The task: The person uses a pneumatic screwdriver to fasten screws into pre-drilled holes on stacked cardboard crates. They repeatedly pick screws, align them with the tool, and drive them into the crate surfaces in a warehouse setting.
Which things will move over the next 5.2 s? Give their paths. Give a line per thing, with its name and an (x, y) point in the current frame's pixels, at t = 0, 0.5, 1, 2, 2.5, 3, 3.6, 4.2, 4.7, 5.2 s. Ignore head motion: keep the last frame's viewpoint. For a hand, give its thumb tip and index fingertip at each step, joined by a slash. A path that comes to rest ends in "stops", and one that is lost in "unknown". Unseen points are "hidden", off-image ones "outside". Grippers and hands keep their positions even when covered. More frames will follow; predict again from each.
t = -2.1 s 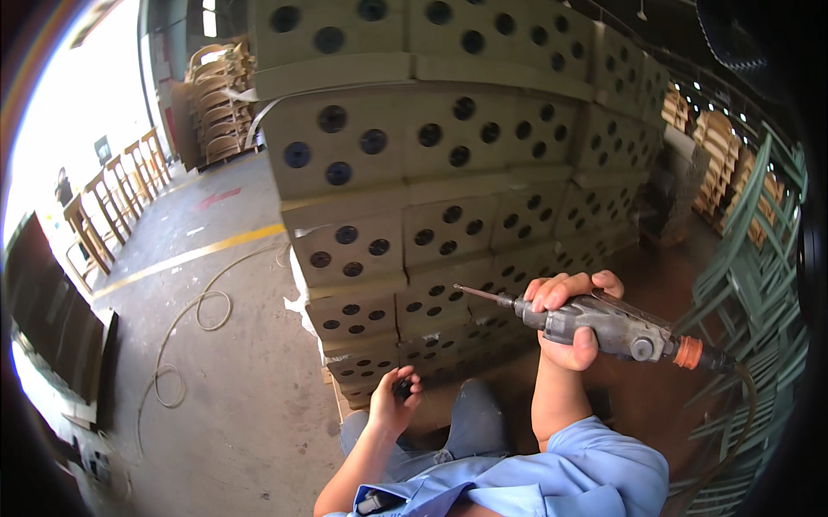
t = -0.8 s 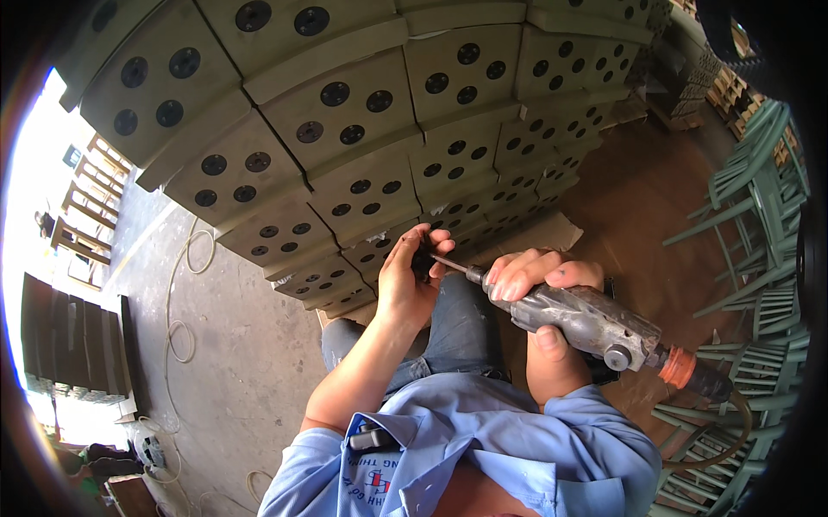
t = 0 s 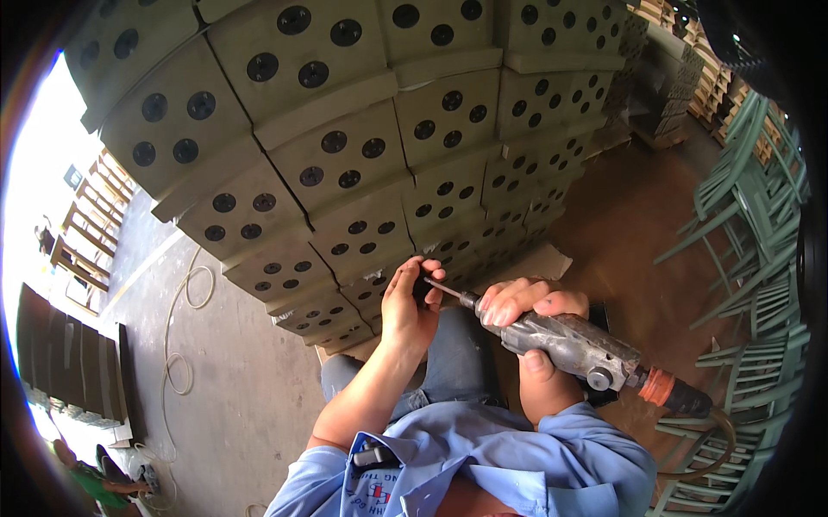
gray pneumatic screwdriver with orange collar: (573, 348) (569, 348) (574, 350) (377, 227) (366, 213) (354, 217) (348, 175) (463, 297) (503, 331) (498, 338)
handful of small black screws: (422, 287) (420, 283) (401, 213) (343, 126) (344, 128) (344, 133) (347, 199) (325, 203) (343, 214) (351, 210)
left hand: (410, 263)/(418, 259) (408, 260)/(417, 256) (380, 180)/(397, 173) (318, 98)/(335, 90) (319, 100)/(338, 92) (320, 106)/(340, 97) (327, 177)/(344, 166) (305, 182)/(314, 178) (323, 193)/(333, 189) (333, 186)/(342, 182)
right hand: (524, 365)/(544, 304) (516, 363)/(538, 306) (511, 366)/(594, 285) (336, 245)/(372, 126) (322, 225)/(355, 117) (312, 222)/(334, 133) (303, 182)/(315, 105) (420, 329)/(465, 235) (455, 368)/(492, 283) (441, 361)/(476, 291)

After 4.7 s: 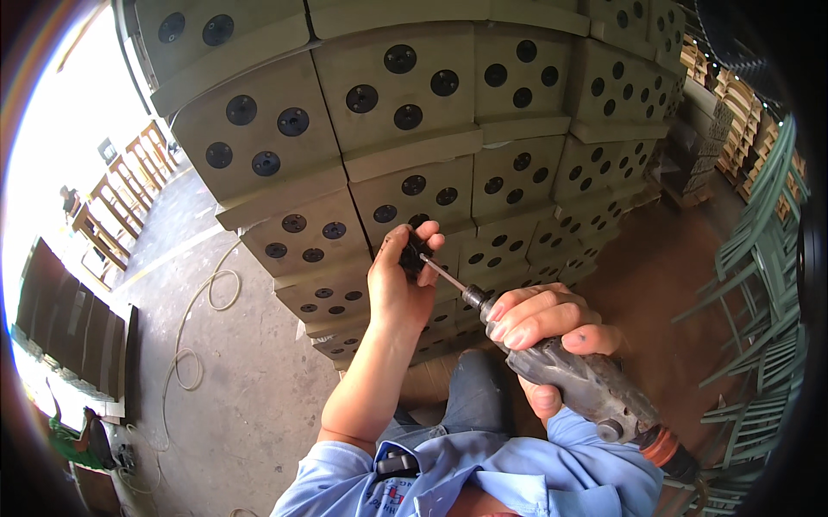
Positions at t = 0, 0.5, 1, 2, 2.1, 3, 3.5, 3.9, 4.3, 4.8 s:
gray pneumatic screwdriver with orange collar: (577, 379) (572, 384) (567, 373) (531, 254) (525, 255) (502, 223) (580, 296) (640, 330) (626, 328) (609, 211)
handful of small black screws: (414, 255) (423, 252) (433, 243) (414, 256) (415, 260) (406, 263) (397, 231) (442, 217) (449, 206) (442, 230)
left hand: (398, 231)/(408, 229) (409, 226)/(417, 224) (418, 212)/(436, 209) (405, 225)/(416, 222) (407, 228)/(413, 229) (395, 231)/(407, 234) (379, 194)/(392, 206) (422, 173)/(435, 187) (439, 160)/(454, 174) (433, 200)/(450, 204)
right hand: (532, 407)/(575, 341) (519, 401)/(562, 347) (515, 387)/(570, 331) (469, 263)/(539, 175) (460, 260)/(529, 181) (441, 217)/(483, 158) (530, 321)/(599, 230) (596, 369)/(653, 282) (565, 337)/(611, 279) (543, 203)/(617, 152)

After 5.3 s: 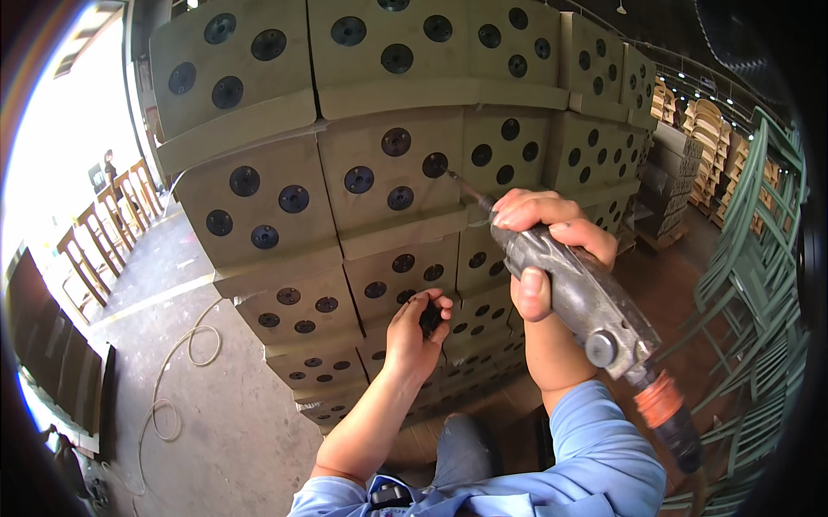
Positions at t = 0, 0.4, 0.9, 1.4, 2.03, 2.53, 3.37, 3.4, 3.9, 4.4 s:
gray pneumatic screwdriver with orange collar: (574, 286) (562, 276) (549, 265) (552, 257) (582, 305) (629, 408) (612, 306) (608, 304) (563, 285) (556, 262)
handful of small black screws: (430, 318) (423, 323) (412, 325) (404, 331) (393, 324) (428, 314) (419, 324) (417, 325) (404, 324) (413, 329)
left hand: (421, 296)/(435, 293) (412, 298)/(420, 299) (403, 293)/(413, 290) (389, 294)/(403, 300) (371, 283)/(387, 294) (403, 265)/(417, 284) (407, 287)/(421, 297) (405, 290)/(419, 298) (392, 296)/(405, 301) (401, 306)/(415, 306)

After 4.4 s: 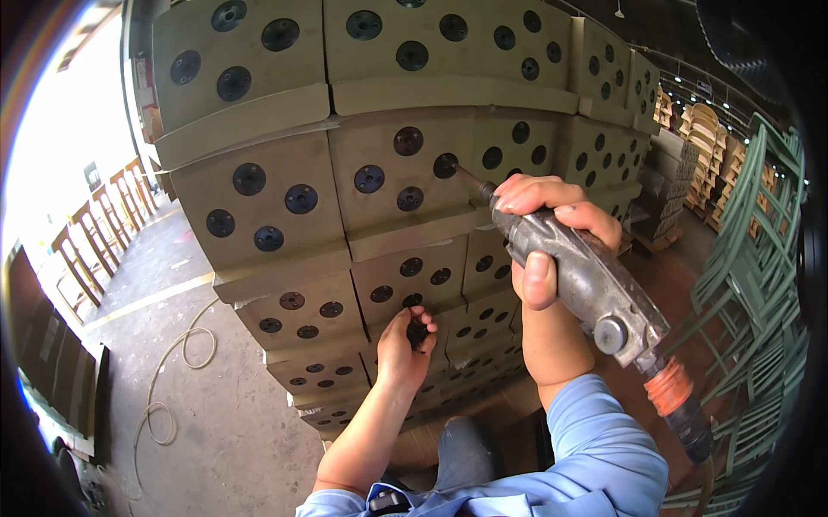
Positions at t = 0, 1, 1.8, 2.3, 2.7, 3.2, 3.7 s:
gray pneumatic screwdriver with orange collar: (578, 269) (619, 406) (616, 429) (570, 418) (542, 374) (490, 341) (490, 321)
handful of small black screws: (417, 333) (405, 325) (424, 326) (397, 300) (401, 290) (389, 321) (403, 331)
left hand: (405, 310)/(419, 310) (389, 291)/(409, 282) (404, 289)/(423, 289) (374, 262)/(400, 263) (379, 253)/(405, 250) (371, 287)/(394, 287) (387, 305)/(408, 301)
right hand: (518, 258)/(571, 214) (599, 446)/(645, 362) (575, 463)/(617, 396) (512, 439)/(570, 381) (482, 384)/(579, 307) (425, 340)/(489, 265) (417, 314)/(473, 247)

